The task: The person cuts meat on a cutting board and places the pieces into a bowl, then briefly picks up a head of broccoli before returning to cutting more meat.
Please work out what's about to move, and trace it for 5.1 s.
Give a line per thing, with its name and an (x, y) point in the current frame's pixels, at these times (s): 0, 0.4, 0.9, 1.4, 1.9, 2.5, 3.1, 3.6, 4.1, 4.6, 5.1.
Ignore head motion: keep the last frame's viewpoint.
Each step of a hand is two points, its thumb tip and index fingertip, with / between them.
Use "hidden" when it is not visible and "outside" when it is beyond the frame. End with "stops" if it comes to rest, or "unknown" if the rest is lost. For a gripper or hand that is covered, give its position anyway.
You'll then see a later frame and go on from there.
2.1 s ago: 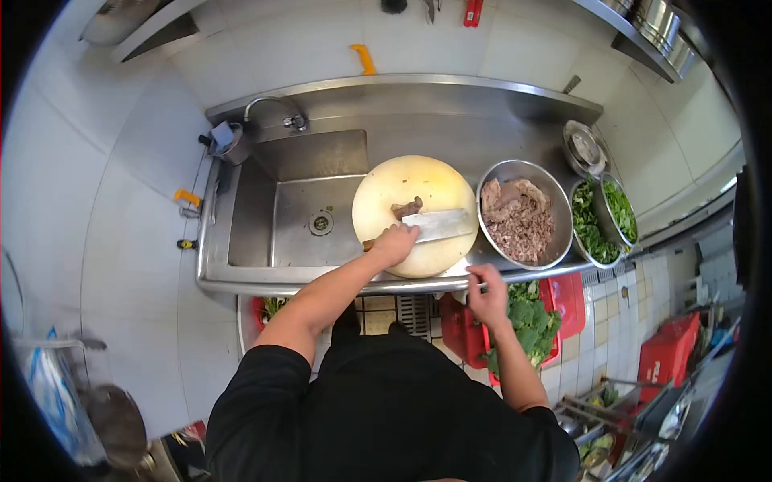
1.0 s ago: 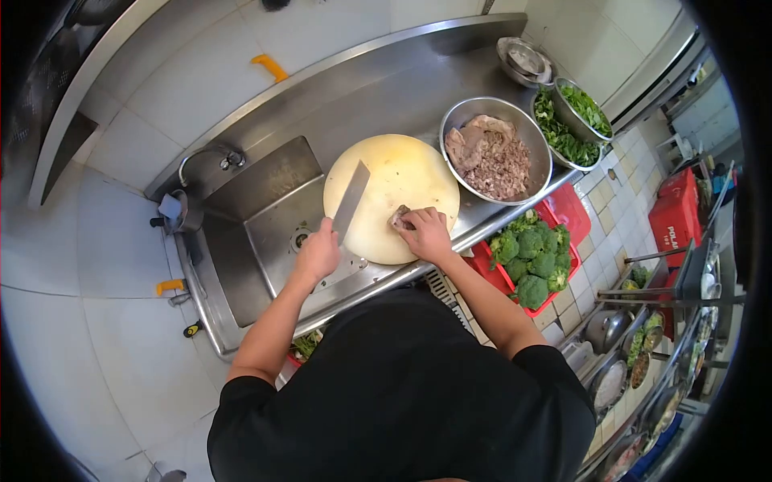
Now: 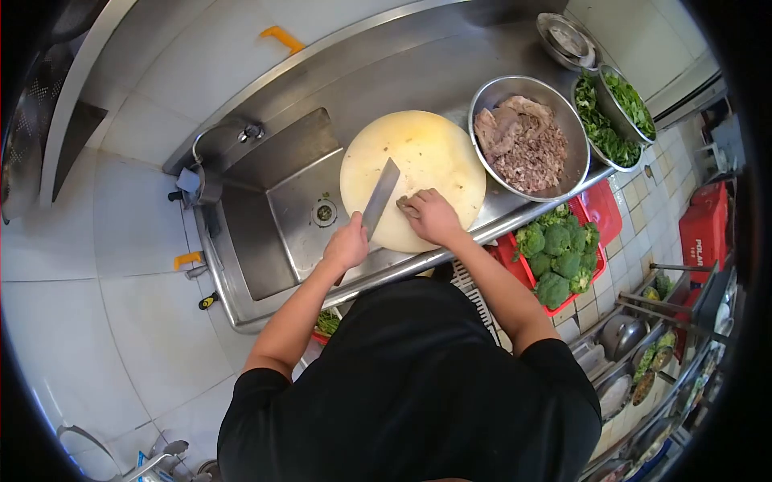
steel cleaver: (378, 201) (376, 209) (388, 206) (385, 226) (400, 198) (384, 233) (392, 221) (404, 205) (398, 220) (410, 203) (411, 196)
left hand: (363, 229)/(357, 222) (364, 238)/(357, 234) (376, 245)/(370, 241) (369, 265)/(363, 259) (385, 237)/(379, 226) (369, 274)/(364, 261) (373, 256)/(368, 248) (387, 240)/(382, 230) (375, 253)/(372, 239) (390, 237)/(384, 223) (389, 223)/(386, 210)
right hand: (412, 218)/(407, 202) (408, 226)/(410, 207) (401, 225)/(403, 215) (402, 225)/(402, 213) (402, 225)/(403, 213) (405, 225)/(407, 215) (405, 226)/(405, 214) (407, 230)/(408, 219) (410, 233)/(414, 225) stops

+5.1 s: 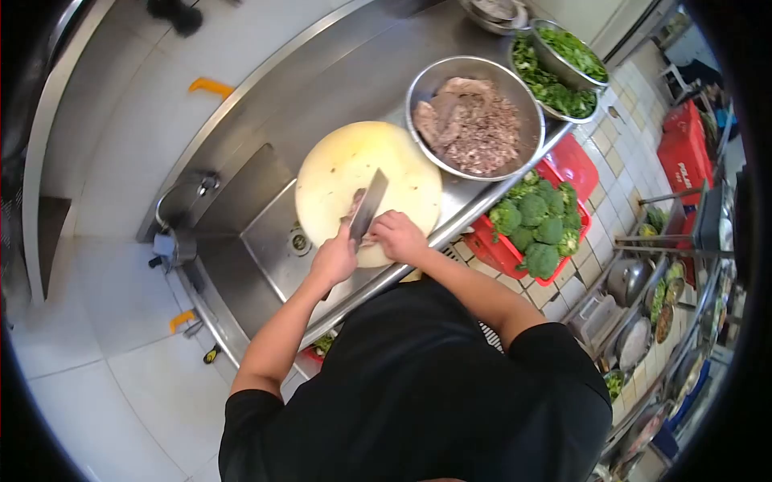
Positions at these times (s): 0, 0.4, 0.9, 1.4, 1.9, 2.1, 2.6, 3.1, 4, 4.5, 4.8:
steel cleaver: (365, 211) (346, 254) (354, 256) (363, 231) (369, 224) (354, 250) (366, 231) (360, 254) (377, 232) (374, 233) (335, 206)
small chunk of cooked meat: (369, 235) (370, 237) (371, 238) (374, 234) (374, 236) (373, 236) (379, 229) (381, 230) (385, 230) (386, 231) (368, 227)
left hand: (350, 244)/(345, 232) (330, 286)/(323, 280) (342, 287)/(335, 279) (346, 265)/(340, 258) (351, 261)/(345, 252) (340, 280)/(334, 270) (349, 262)/(349, 238) (345, 283)/(337, 274) (361, 264)/(352, 252) (356, 262)/(349, 252) (321, 236)/(314, 226)

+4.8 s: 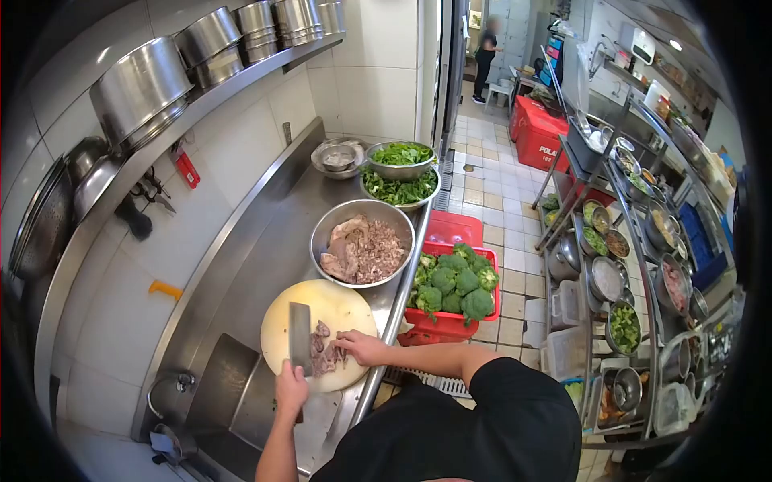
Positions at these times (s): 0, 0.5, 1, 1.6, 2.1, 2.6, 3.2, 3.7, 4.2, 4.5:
large slab of cooked meat: (338, 261) (338, 261) (338, 261) (338, 261) (338, 261) (338, 261) (336, 252) (338, 254) (347, 185) (355, 179)
right hand: (349, 352)/(335, 345) (346, 355)/(336, 348) (350, 354)/(337, 347) (345, 350)/(342, 345) (345, 354)/(341, 345) (345, 354)/(341, 345) (324, 269)/(333, 254) (334, 255)/(337, 246) (321, 163)/(331, 149) (336, 153)/(349, 139)

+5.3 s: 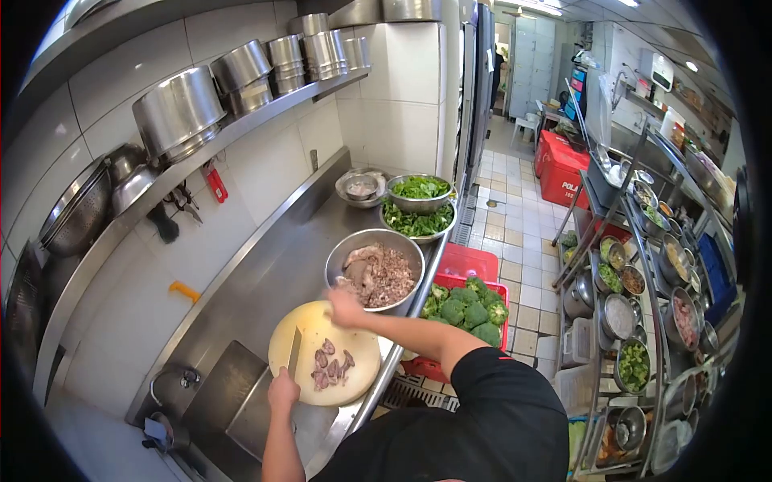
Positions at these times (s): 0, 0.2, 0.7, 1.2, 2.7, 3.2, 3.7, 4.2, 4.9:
right hand: (326, 314)/(328, 295) (324, 393)/(311, 368) (318, 393)/(312, 369) (317, 392)/(312, 369) (320, 392)/(316, 361) (321, 388)/(327, 352) stops

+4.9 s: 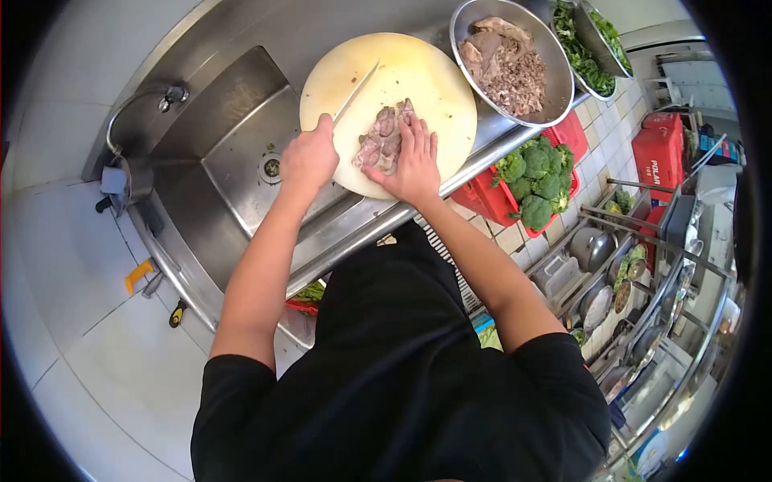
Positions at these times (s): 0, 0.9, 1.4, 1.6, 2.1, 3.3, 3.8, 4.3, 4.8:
steel cleaver: (351, 98) (354, 113) (399, 175) (368, 160) (369, 150) (401, 178) (398, 173) (400, 174) (404, 180)
small chunk of cooked meat: (385, 139) (389, 144) (427, 142) (410, 163) (406, 161) (408, 167) (409, 168) (412, 170) (415, 168)
left hand: (326, 139)/(325, 131) (335, 139)/(327, 135) (384, 197)/(378, 194) (350, 183)/(343, 178) (351, 184)/(342, 175) (381, 216)/(369, 210) (381, 210)/(369, 206) (379, 212)/(368, 202) (380, 218)/(369, 212)
right hand: (369, 168)/(408, 122) (419, 162)/(413, 148) (449, 148)/(444, 138) (434, 160)/(418, 142) (420, 146)/(420, 131) (418, 171)/(412, 166) (419, 172)/(411, 167) (422, 175)/(413, 168) (429, 169)/(423, 165)

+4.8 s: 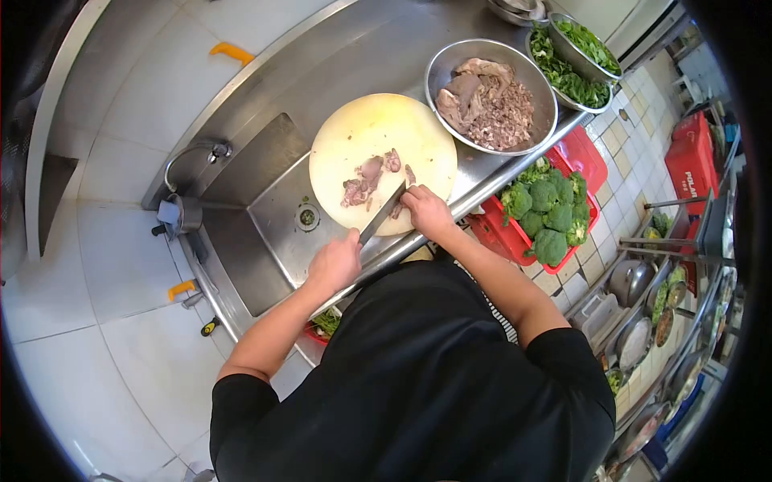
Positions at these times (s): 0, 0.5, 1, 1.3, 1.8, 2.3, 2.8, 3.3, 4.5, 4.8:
steel cleaver: (380, 216) (392, 209) (380, 206) (372, 211) (383, 212) (387, 212) (390, 216) (389, 205) (324, 201) (346, 213)
left hand: (360, 247)/(352, 242) (374, 243)/(366, 239) (363, 236)/(355, 234) (357, 239)/(348, 240) (368, 236)/(360, 234) (370, 241)/(362, 238) (371, 246)/(363, 244) (371, 232)/(364, 230) (317, 230)/(312, 232) (331, 242)/(327, 238)
right hand: (411, 207)/(406, 204) (416, 209)/(410, 207) (420, 195)/(419, 191) (406, 175)/(413, 164) (412, 208)/(404, 192) (408, 216)/(402, 214) (416, 211)/(408, 207) (415, 209)/(410, 207) (400, 201)/(389, 196) (399, 166)/(381, 153)

